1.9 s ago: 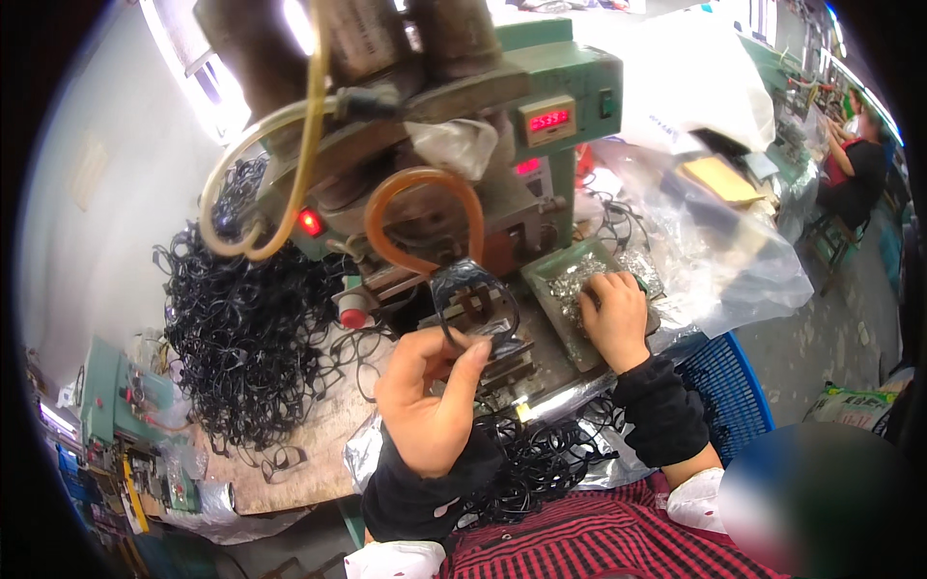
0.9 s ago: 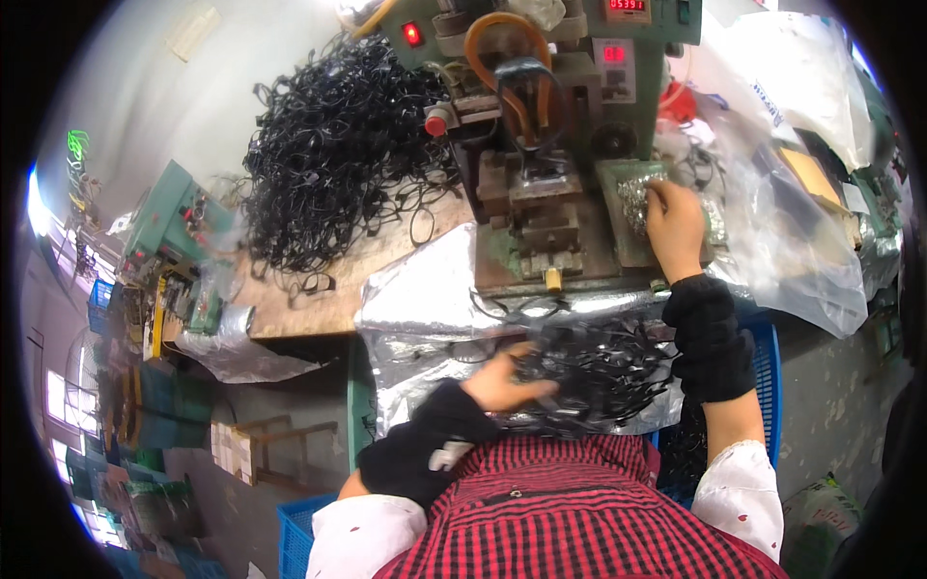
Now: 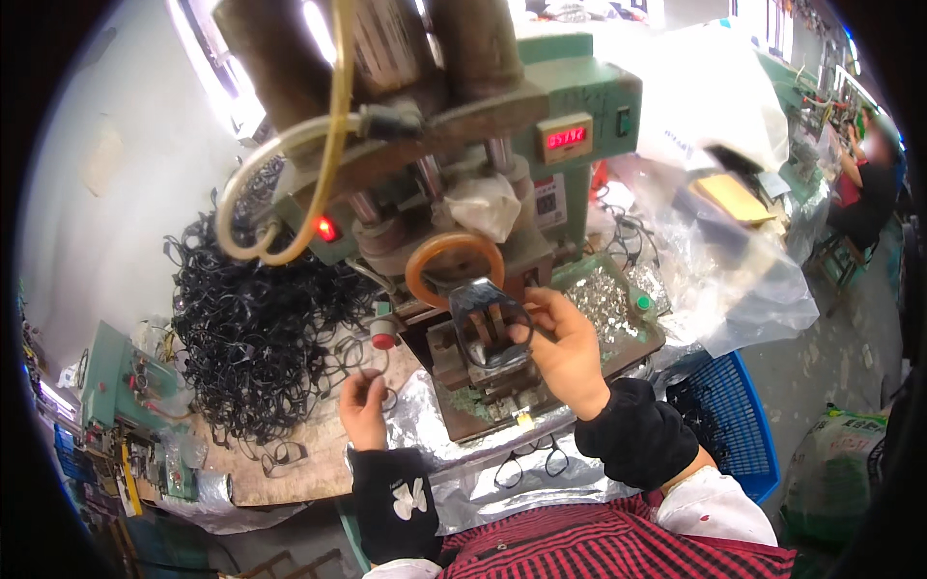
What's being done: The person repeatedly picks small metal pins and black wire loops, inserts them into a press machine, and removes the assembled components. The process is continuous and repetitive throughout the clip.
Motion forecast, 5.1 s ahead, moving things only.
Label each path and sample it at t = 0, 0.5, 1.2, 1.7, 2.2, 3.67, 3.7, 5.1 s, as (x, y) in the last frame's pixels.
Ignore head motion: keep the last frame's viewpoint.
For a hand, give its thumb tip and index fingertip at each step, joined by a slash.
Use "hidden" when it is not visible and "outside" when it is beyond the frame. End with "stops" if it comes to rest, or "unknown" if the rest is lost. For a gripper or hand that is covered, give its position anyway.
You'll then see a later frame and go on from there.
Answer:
black eyeglass frame: (488, 327) (499, 440) hidden hidden hidden hidden hidden hidden
black eyeglass frame: (368, 379) (351, 356) (485, 308) (574, 266) (574, 266) hidden hidden hidden
black eyeglass frame: (282, 456) (282, 456) (282, 456) (282, 456) (333, 427) (479, 314) (490, 326) (488, 320)
left hand: (377, 376)/(374, 371) (384, 375)/(365, 372) (497, 366)/(483, 355) (265, 467)/(267, 480) (311, 419)/(317, 423) (496, 368)/(479, 355) (495, 375)/(479, 361) (363, 376)/(358, 373)
right hand: (514, 329)/(519, 294) (519, 362)/(513, 309) (563, 295)/(563, 293) (591, 291)/(585, 282) (622, 336)/(620, 329) (581, 310)/(579, 300) (581, 305)/(579, 296) (515, 331)/(524, 288)

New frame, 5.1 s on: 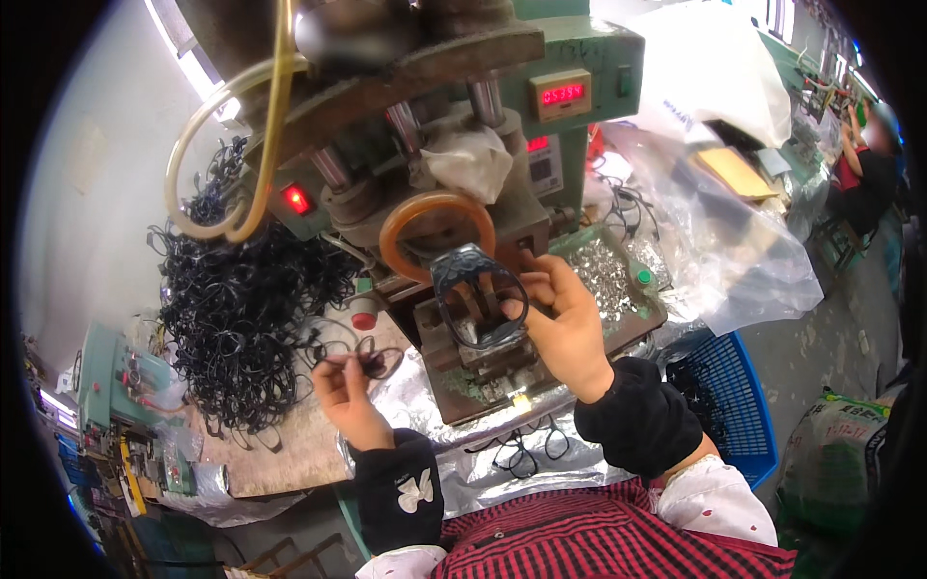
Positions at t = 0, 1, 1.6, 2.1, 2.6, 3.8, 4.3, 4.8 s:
black eyeglass frame: (362, 359) (495, 283) (520, 282) (520, 282) (481, 298) hidden hidden hidden
black eyeglass frame: hidden hidden hidden (319, 364) (349, 351) (512, 286) (512, 286) (490, 294)
black eyeglass frame: hidden hidden hidden hidden hidden hidden (309, 331) (350, 352)
left hand: (349, 360)/(344, 357) (496, 348)/(479, 333) (299, 384)/(314, 387) (301, 374)/(312, 371) (315, 362)/(315, 357) (397, 389)/(363, 367) (317, 327)/(313, 330) (338, 350)/(327, 343)
right hand: (509, 308)/(519, 261) (595, 269)/(599, 266) (580, 278)/(577, 269) (627, 321)/(621, 305) (506, 307)/(514, 264) (606, 283)/(605, 273) (631, 297)/(628, 288) (525, 301)/(520, 281)

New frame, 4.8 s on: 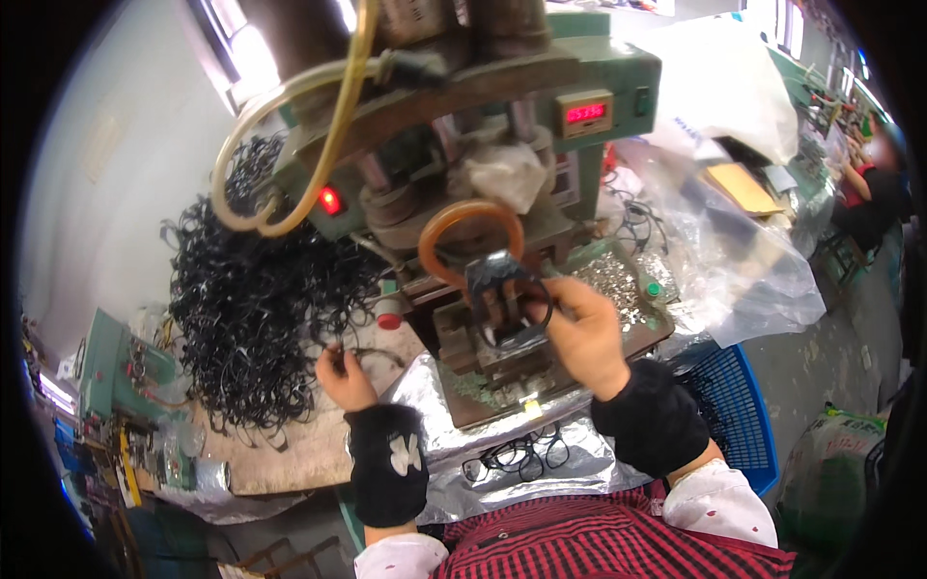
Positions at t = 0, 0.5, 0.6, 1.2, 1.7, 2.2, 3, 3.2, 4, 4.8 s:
black eyeglass frame: (507, 303) (492, 379) hidden hidden hidden hidden hidden hidden hidden hidden
black eyeglass frame: (362, 356) (304, 298) (396, 327) (486, 302) (482, 304) (522, 298) (522, 298) (522, 298) (507, 388) hidden
black eyeglass frame: hidden hidden hidden hidden hidden hidden (302, 308) (342, 335) (385, 324) (513, 300)
left hand: (349, 354)/(339, 347) (345, 341)/(341, 329) (403, 356)/(398, 350) (495, 349)/(482, 341) (495, 348)/(481, 336) (514, 378)/(490, 354) (311, 326)/(295, 313) (340, 345)/(319, 334) (401, 363)/(383, 355) (465, 397)/(453, 384)
right hand: (539, 311)/(535, 292) (518, 334)/(521, 284) (530, 338)/(526, 289) (603, 287)/(609, 280) (609, 271)/(612, 273) (619, 281)/(619, 276) (670, 321)/(668, 313) (622, 334)/(618, 318) (534, 343)/(534, 293) (624, 286)/(624, 283)

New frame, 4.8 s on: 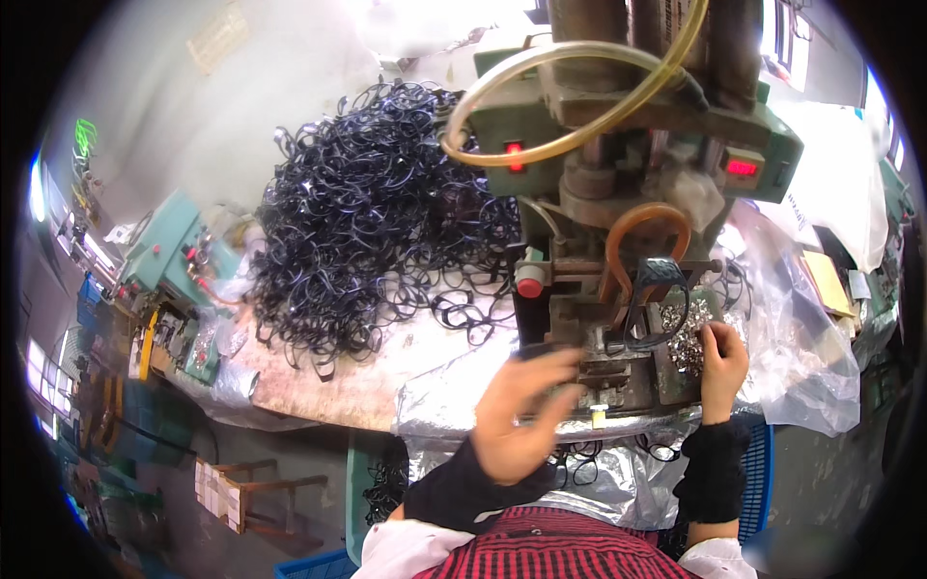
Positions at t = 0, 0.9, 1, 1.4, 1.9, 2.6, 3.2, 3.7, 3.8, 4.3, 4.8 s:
black eyeglass frame: hidden hidden hidden (428, 290) (483, 316) (597, 309) (615, 304) (596, 306) (590, 308) (550, 417) hidden
black eyeglass frame: hidden (469, 324) (469, 324) (469, 324) (469, 324) (469, 324) (477, 312) (457, 302) (459, 328) (505, 282) (634, 302)
left hand: (559, 383)/(557, 367) (442, 340)/(426, 327) (440, 339)/(429, 324) (423, 298)/(423, 294) (521, 350)/(510, 340) (594, 362)/(595, 342) (464, 319)/(466, 307) (458, 311)/(449, 297) (452, 325)/(450, 315) (523, 327)/(512, 315) (619, 347)/(616, 333)
right hand: (707, 333)/(708, 330) (723, 399)/(723, 387) (689, 372)/(688, 357) (628, 327)/(642, 295) (666, 339)/(676, 313) (661, 307)/(665, 301) (689, 326)/(689, 316) (644, 330)/(649, 306) (627, 322)/(640, 294) (631, 360)/(643, 311) (685, 337)/(692, 331)

